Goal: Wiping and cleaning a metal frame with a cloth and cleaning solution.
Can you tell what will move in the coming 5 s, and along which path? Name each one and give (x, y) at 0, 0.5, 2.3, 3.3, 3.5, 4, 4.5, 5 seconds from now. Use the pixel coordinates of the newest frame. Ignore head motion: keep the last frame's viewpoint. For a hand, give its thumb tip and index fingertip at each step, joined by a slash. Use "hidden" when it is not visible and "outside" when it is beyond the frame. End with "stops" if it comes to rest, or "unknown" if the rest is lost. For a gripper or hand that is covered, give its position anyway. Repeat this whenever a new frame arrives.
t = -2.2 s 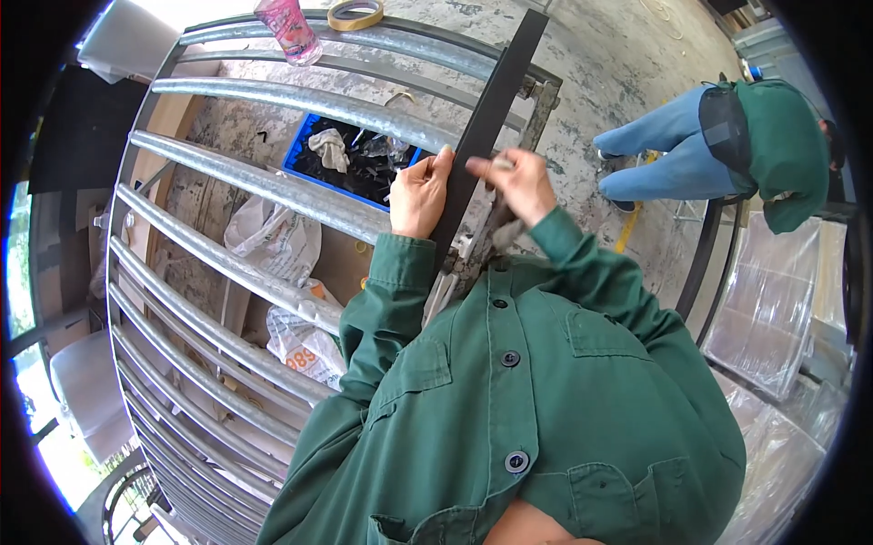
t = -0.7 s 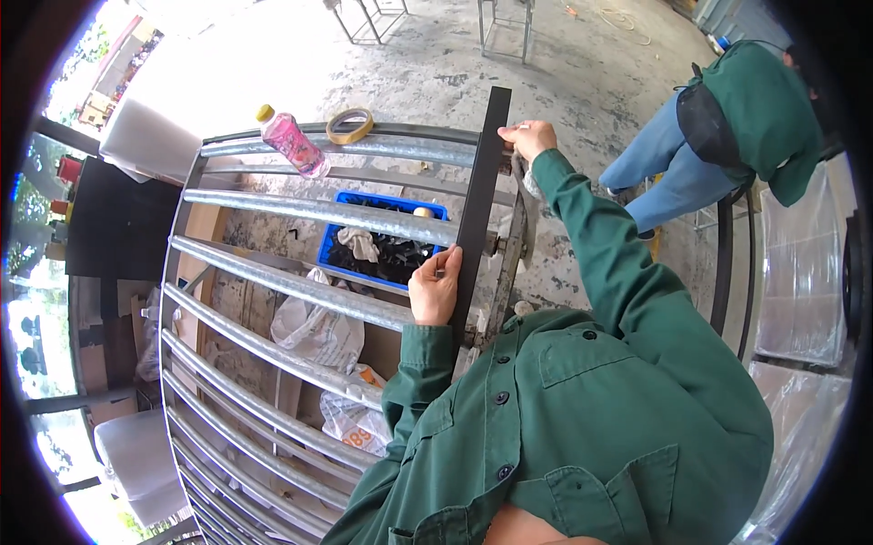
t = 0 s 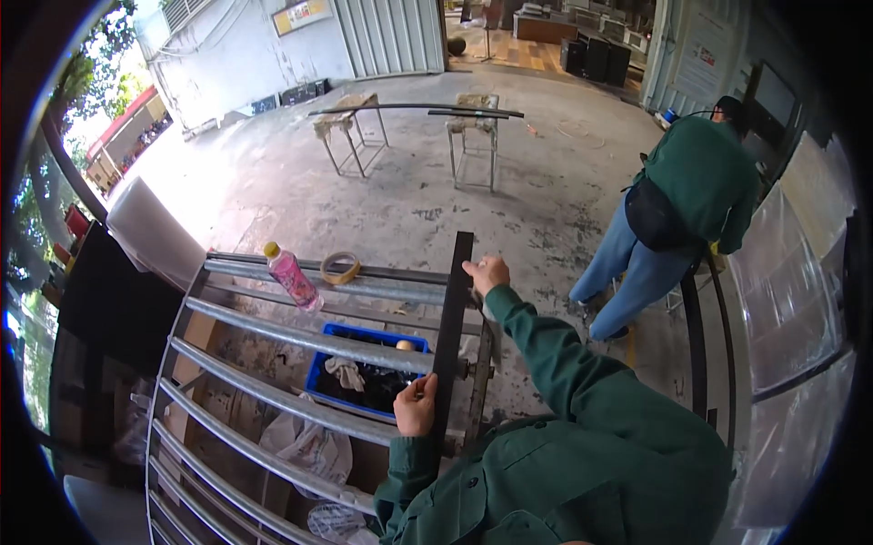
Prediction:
left hand: (433, 378)/(429, 377) (436, 374)/(432, 375) (452, 393)/(424, 370) stops
right hand: (463, 268)/(476, 268) (466, 274)/(475, 266) (463, 276)/(466, 280) (474, 269)/(471, 273) (468, 276)/(463, 280) (464, 279)/(464, 283) (463, 278)/(462, 284) (467, 285)/(466, 292)

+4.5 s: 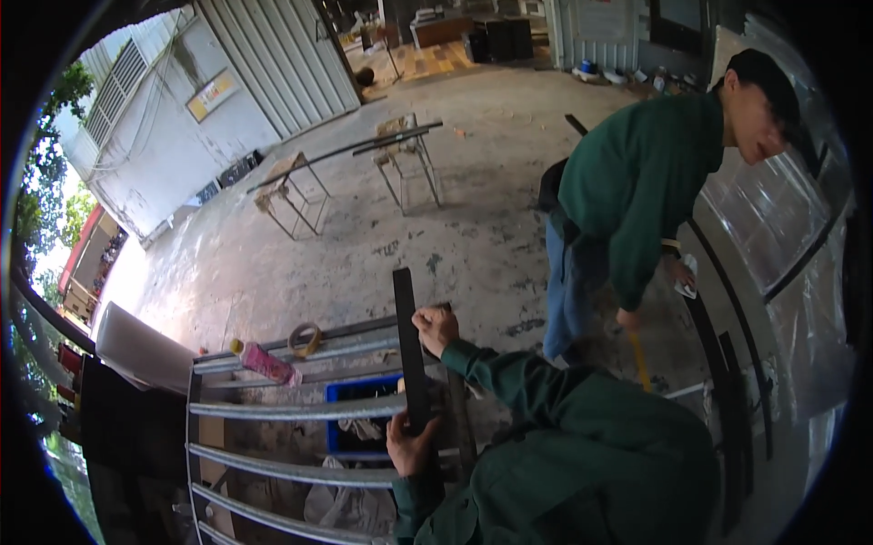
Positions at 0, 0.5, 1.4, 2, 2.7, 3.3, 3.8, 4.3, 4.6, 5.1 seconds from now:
grey-white cleaning cloth: hidden hidden hidden hidden hidden (434, 344) (435, 363) (432, 302) stops
right hand: (414, 317)/(416, 322) (418, 323)/(421, 329) (414, 323)/(419, 328) (417, 336)/(421, 339) (415, 333)/(420, 337) (419, 315)/(423, 319) (419, 330)/(422, 332) (412, 266)/(417, 270) (410, 267)/(417, 269) (414, 277)/(421, 279)

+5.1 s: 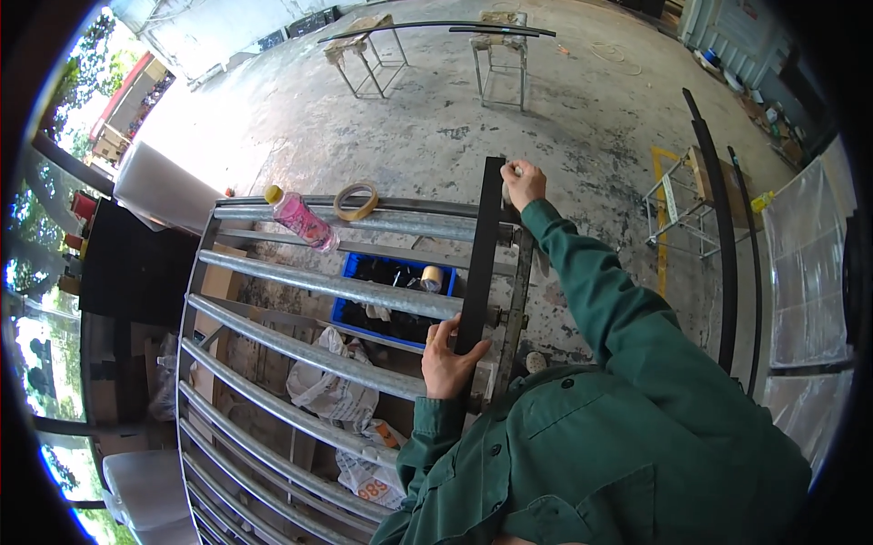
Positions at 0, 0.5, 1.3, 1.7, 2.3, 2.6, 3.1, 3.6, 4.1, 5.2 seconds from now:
long black metal frame piece: (472, 322) (471, 316) (472, 319) (471, 319) (467, 318) (466, 317) (467, 320) (469, 319) (468, 323) (446, 420)
grey-white cleaning cloth: (511, 207) (555, 251) (528, 200) (514, 267) (502, 297) (497, 254) (502, 248) (499, 240) (491, 301) (487, 323)
left hand: (485, 344)/(459, 318) (485, 343)/(458, 316) (486, 345)/(460, 318) (485, 345)/(459, 317) (471, 335)/(454, 319) (472, 333)/(454, 317) (472, 335)/(456, 318) (473, 336)/(457, 319) (461, 326)/(456, 315) (430, 358)/(417, 350)
right hand: (502, 170)/(507, 174) (528, 141)/(532, 142) (487, 232)/(484, 226) (496, 322)/(488, 320) (489, 213)/(497, 218) (496, 157)/(501, 159) (497, 154)/(503, 152) (491, 175)/(498, 171) (481, 303)/(485, 294) (474, 302)/(478, 294)

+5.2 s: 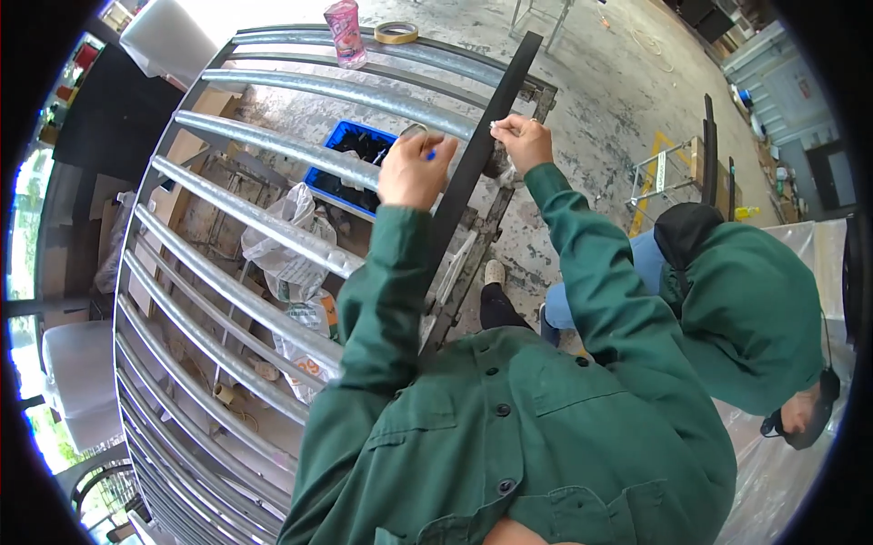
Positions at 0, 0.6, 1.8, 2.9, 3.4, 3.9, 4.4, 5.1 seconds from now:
long black metal frame piece: (443, 225) (424, 273) (424, 266) (413, 297) (410, 309) (409, 324) (409, 326) (396, 330)
grey-white cleaning cloth: (499, 157) (478, 195) (485, 215) (475, 230) (497, 191) (493, 211) (504, 187) (491, 208)
left hand: (451, 145)/(436, 143) (427, 266)/(414, 261) (440, 280)/(414, 254) (430, 280)/(417, 263) (431, 290)/(414, 261) (435, 290)/(423, 256) (437, 287)/(421, 255) (431, 294)/(419, 274)
right hand: (494, 131)/(499, 127) (469, 189)/(474, 188) (475, 165)/(481, 168) (464, 194)/(477, 186) (480, 148)/(501, 142) (484, 185)/(466, 172) (499, 158)/(487, 145) (462, 168)/(511, 148)

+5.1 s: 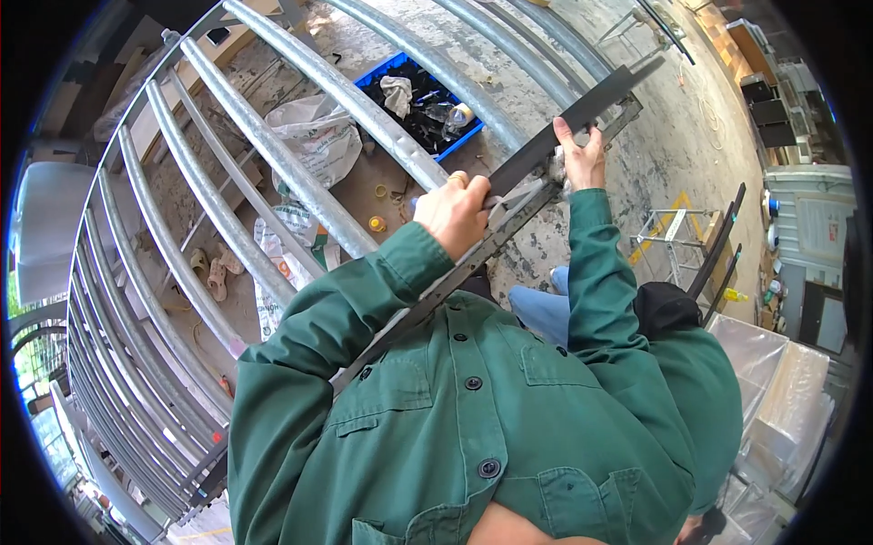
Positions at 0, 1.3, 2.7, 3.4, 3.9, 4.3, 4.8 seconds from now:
long black metal frame piece: (430, 238) (349, 336) (381, 324) (381, 324) (427, 242) (421, 244) (413, 259)
grey-white cleaning cloth: (558, 166) (552, 185) (512, 260) (466, 324) (354, 382) stops
small flat metal scraper blade: (494, 202) (388, 341) (486, 311) (648, 199) (607, 109) (594, 109) (573, 127)
left hand: (485, 214)/(482, 190) (375, 341)/(370, 337) (480, 269)/(531, 273) (457, 329)/(439, 284) (346, 371)/(313, 354) (347, 363)/(324, 353) (350, 359)/(328, 352)
right hand: (556, 120)/(593, 128) (556, 131)/(580, 135) (522, 311)/(533, 301) (642, 215)/(642, 199) (608, 108)/(606, 98) (596, 109)/(596, 99) (578, 130)/(577, 118)

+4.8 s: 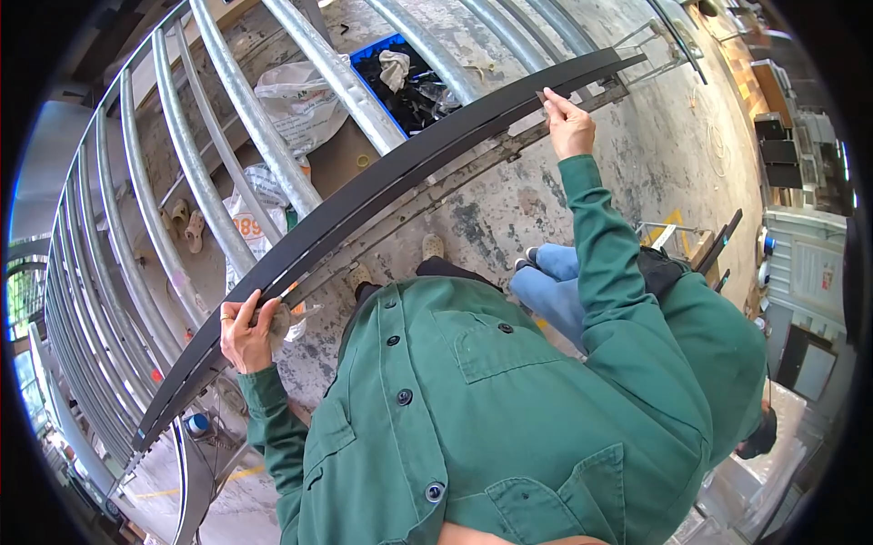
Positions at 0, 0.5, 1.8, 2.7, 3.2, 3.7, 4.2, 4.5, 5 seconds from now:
long black metal frame piece: (352, 211) (340, 218) (330, 228) (288, 261) (264, 286) (247, 299) (252, 292) stops
grey-white cleaning cloth: (277, 324) (281, 323) (276, 317) (286, 318) (270, 333) (264, 339) stops
small flat metal scraper blade: (543, 99) (535, 101) (531, 100) (431, 156) (449, 144) (329, 260) (476, 208) (484, 159) (396, 206)
left hand: (273, 303)/(255, 293) (277, 301)/(256, 291) (279, 299)/(258, 291) (284, 296)/(261, 290) (264, 321)/(246, 307) stops
right hand: (547, 102)/(548, 91) (539, 104)/(540, 93) (532, 106)/(533, 95) (439, 162)/(435, 146) (451, 149)/(452, 135) (336, 272)/(328, 249) (450, 213)/(458, 210) (451, 147)/(461, 145) (370, 203)/(376, 205)

